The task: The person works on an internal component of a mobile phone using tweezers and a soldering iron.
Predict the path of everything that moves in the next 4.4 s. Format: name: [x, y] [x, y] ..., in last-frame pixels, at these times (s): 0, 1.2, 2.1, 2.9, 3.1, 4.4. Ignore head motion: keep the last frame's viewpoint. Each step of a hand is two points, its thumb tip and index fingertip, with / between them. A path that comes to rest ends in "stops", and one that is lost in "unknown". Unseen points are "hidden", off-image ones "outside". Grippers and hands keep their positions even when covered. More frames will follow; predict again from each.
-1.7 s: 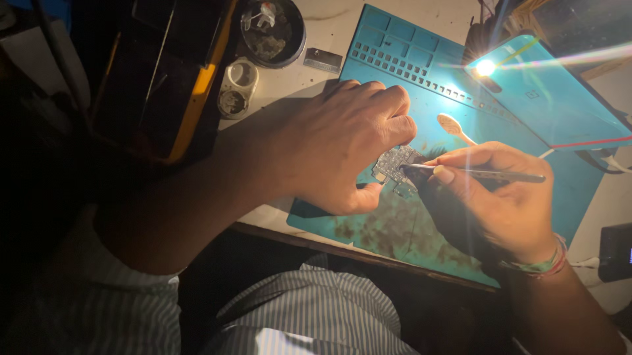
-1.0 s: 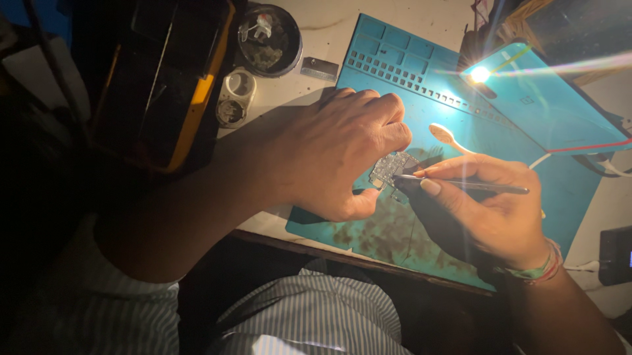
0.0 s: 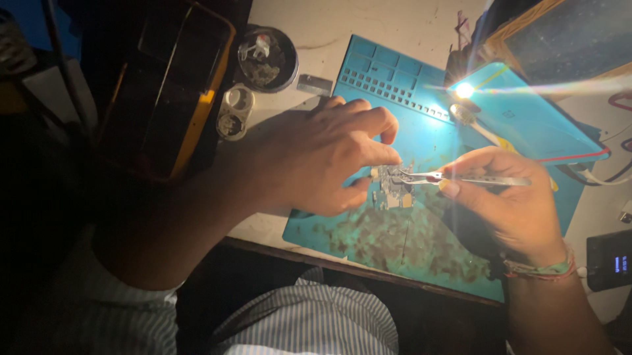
curved metal tweezers: [464, 179] [448, 178] stops
left hand: [360, 190]/[387, 164] [356, 205]/[383, 149] [357, 205]/[383, 151] [358, 205]/[384, 149] [357, 206]/[383, 148] [356, 206]/[378, 150]
right hand: [447, 186]/[450, 172] [438, 182]/[439, 170] stops

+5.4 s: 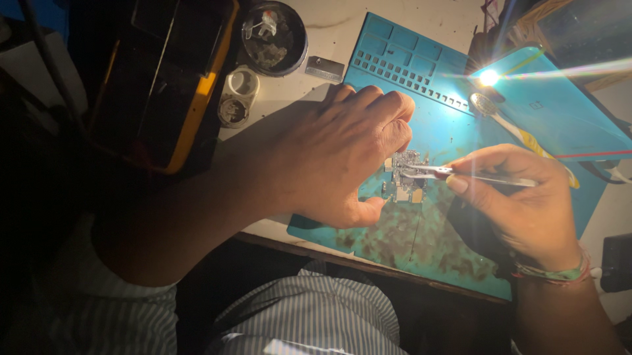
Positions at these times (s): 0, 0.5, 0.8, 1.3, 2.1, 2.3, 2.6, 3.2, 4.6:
left hand: [369, 204]/[389, 143] [368, 203]/[386, 147] [368, 204]/[386, 145] [369, 203]/[390, 144] [369, 202]/[391, 143] [371, 202]/[390, 142] [372, 203]/[394, 141] [372, 203]/[394, 145] [386, 210]/[402, 157]
right hand: [457, 180]/[457, 169] [451, 182]/[450, 170] [449, 188]/[449, 176] [454, 187]/[453, 173] [452, 188]/[452, 176] [453, 187]/[454, 177] [456, 194]/[456, 183] [454, 195]/[455, 184] [467, 187]/[469, 179]

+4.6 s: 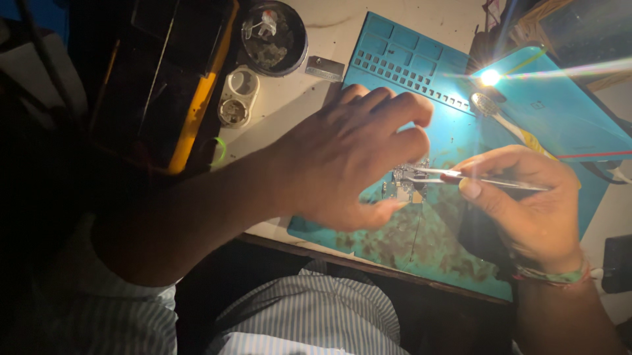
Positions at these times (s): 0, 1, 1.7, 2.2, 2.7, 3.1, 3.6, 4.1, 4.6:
right hand: [469, 187]/[471, 179] [458, 181]/[459, 173] [456, 182]/[458, 174] [459, 182]/[461, 178] [459, 183]/[460, 181] [461, 178]/[462, 171] [461, 183]/[463, 179] [462, 179]/[463, 177] [466, 177]/[467, 175]

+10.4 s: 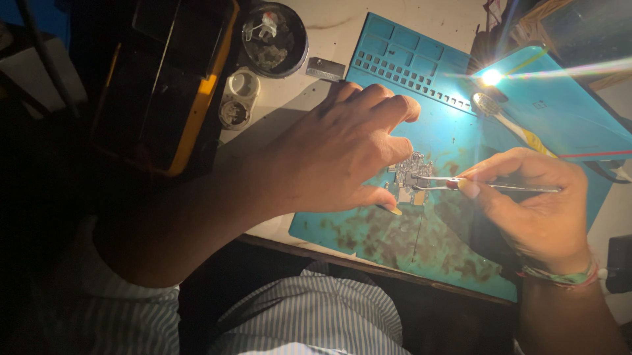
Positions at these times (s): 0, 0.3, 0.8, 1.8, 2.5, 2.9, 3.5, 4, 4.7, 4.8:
curved metal tweezers: [486, 185] [485, 187] [486, 186] [479, 186] [483, 176] [480, 180] [497, 168] [487, 173] [479, 179] [478, 180]
left hand: [387, 215]/[402, 157] [386, 215]/[401, 157] [386, 214]/[404, 156] [387, 216]/[402, 158] [391, 219]/[398, 159] [413, 196]/[409, 174] [393, 211]/[405, 141] [380, 209]/[403, 141] stops
right hand: [471, 187]/[473, 184] [471, 188]/[472, 184] [468, 187]/[472, 184] [466, 189]/[467, 180] [475, 179]/[477, 173] [485, 181]/[470, 170] [481, 169]/[492, 151] [476, 176]/[475, 165] [468, 185]/[464, 172] [468, 185]/[465, 173]

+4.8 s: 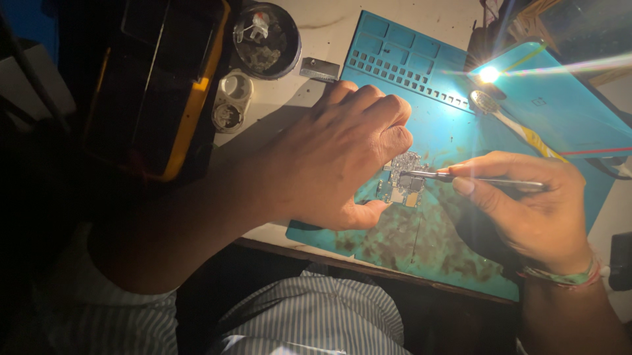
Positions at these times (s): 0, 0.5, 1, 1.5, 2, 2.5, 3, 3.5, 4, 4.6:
curved metal tweezers: [473, 179] [472, 179] [472, 179] [479, 177] [500, 155] [487, 154] [463, 153] [468, 143] [465, 151] [426, 174]
left hand: [375, 210]/[398, 140] [376, 209]/[396, 140] [377, 209]/[398, 139] [377, 209]/[395, 141] [364, 190]/[428, 171] [379, 211]/[408, 153] [385, 197]/[396, 142] [394, 209]/[423, 139] [394, 202]/[408, 139] [397, 205]/[410, 138]
right hand: [463, 184]/[460, 172] [462, 184]/[459, 172] [462, 185]/[457, 172] [469, 180]/[467, 171] [481, 146]/[493, 131] [477, 150]/[486, 140] [465, 165]/[481, 138] [481, 160]/[480, 134] [468, 164]/[482, 151] [439, 184]/[441, 169]

